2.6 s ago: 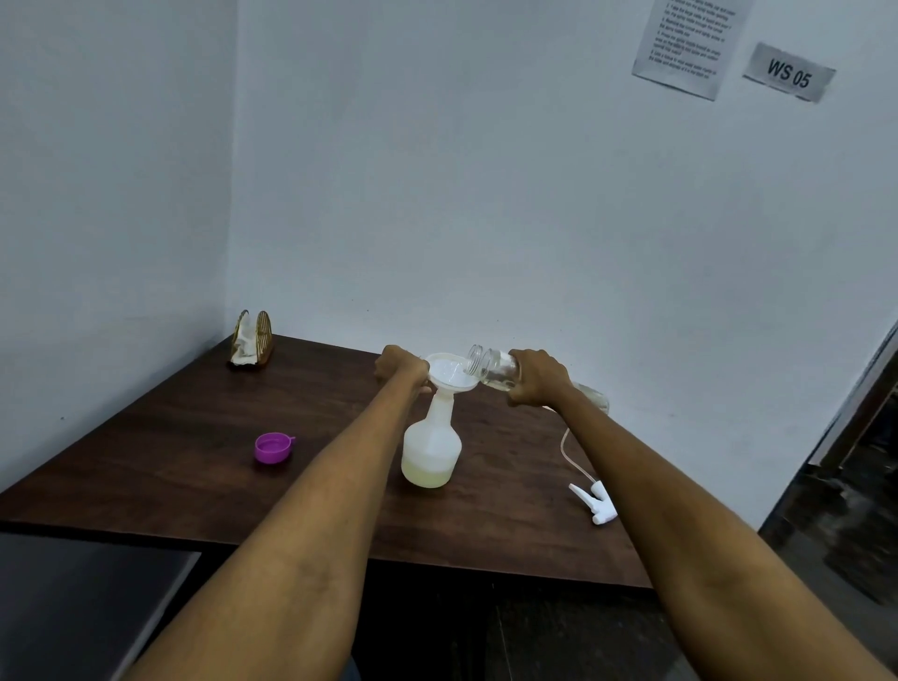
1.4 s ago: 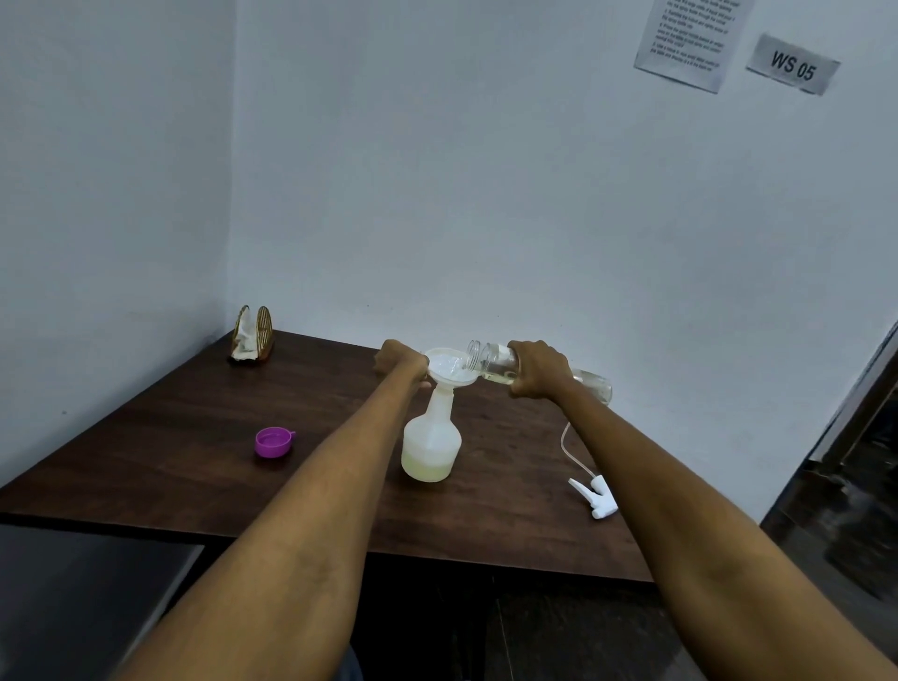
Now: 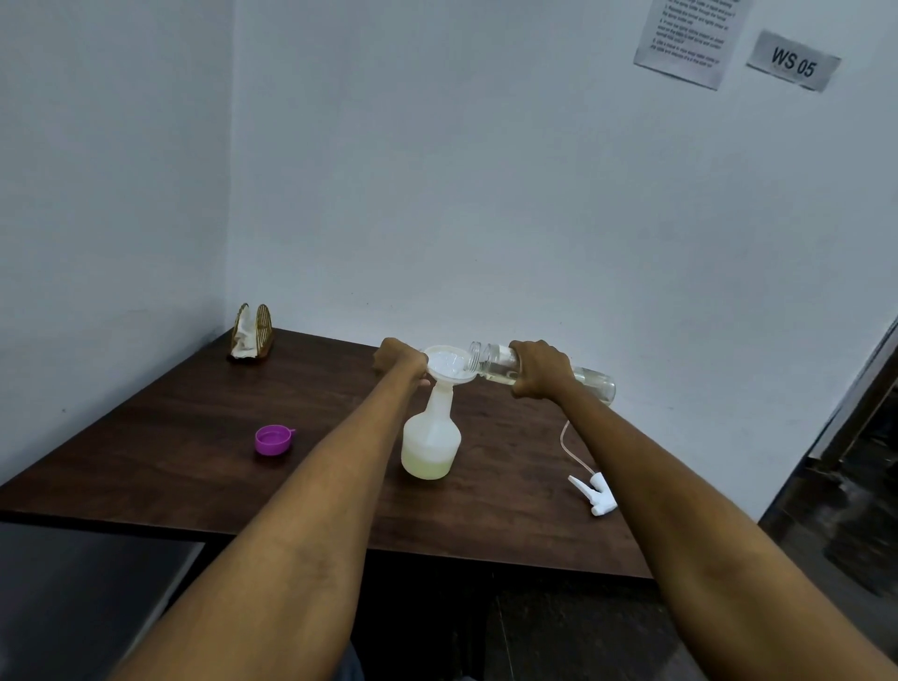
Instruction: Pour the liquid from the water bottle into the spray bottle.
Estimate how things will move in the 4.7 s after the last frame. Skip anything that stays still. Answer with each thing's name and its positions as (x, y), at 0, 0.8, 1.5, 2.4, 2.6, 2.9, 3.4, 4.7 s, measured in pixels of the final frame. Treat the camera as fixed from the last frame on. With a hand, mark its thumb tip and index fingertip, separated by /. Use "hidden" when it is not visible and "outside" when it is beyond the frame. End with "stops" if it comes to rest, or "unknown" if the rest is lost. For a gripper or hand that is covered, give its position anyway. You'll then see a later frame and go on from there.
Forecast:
clear glass water bottle: (542, 372) (542, 370) (542, 370) (544, 374) (542, 372) (545, 370) (546, 370) (525, 392)
right hand: (514, 381)/(518, 365) (514, 377)/(520, 363) (514, 380)/(518, 363) (515, 385)/(518, 368) (515, 384)/(519, 366) (516, 380)/(520, 363) (518, 379)/(519, 360) (497, 398)/(504, 381)

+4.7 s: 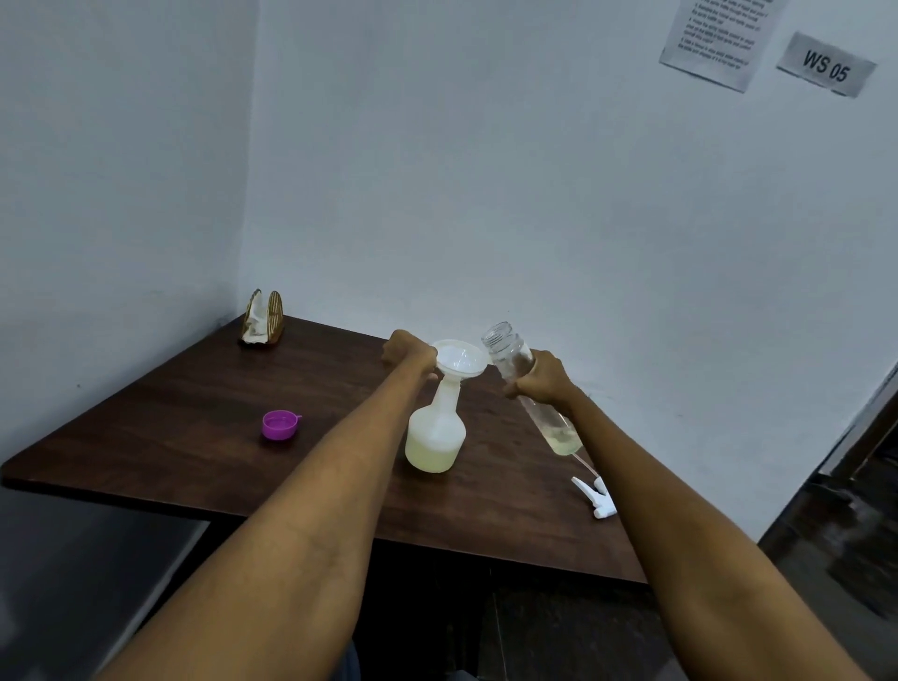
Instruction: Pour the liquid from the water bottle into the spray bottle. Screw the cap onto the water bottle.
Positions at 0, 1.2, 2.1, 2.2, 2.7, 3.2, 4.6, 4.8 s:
clear glass water bottle: (533, 390) (557, 369) (539, 410) (536, 420) (531, 435) (499, 433) (341, 381) (344, 377)
left hand: (426, 361)/(425, 358) (424, 363)/(431, 359) (432, 360)/(427, 363) (432, 359)/(427, 364) (423, 341)/(431, 365) (422, 422)/(415, 411) (328, 408)/(309, 368) (263, 370)/(250, 374)
right hand: (505, 395)/(512, 378) (530, 375)/(533, 360) (517, 405)/(528, 385) (516, 413)/(526, 400) (512, 423)/(526, 421) (479, 431)/(489, 420) (298, 439)/(318, 451) (267, 439)/(276, 413)

